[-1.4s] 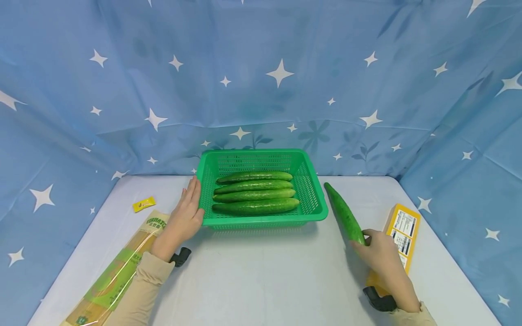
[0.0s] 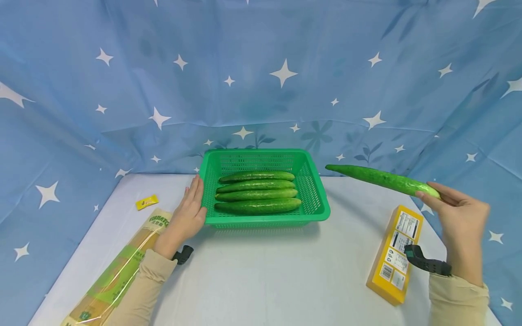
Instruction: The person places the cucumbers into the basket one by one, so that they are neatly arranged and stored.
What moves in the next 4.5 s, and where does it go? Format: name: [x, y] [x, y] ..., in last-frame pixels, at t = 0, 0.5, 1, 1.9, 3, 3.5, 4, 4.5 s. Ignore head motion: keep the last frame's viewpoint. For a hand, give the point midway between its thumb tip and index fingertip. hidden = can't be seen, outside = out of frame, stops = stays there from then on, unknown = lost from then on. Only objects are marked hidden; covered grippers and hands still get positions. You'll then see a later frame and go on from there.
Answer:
long green cucumber: [383, 179] [345, 154] [281, 169] [267, 206] [264, 211] stops
right hand: [429, 187] [396, 163] [332, 172] [299, 199] [296, 209] [295, 209] [296, 203] [330, 174]

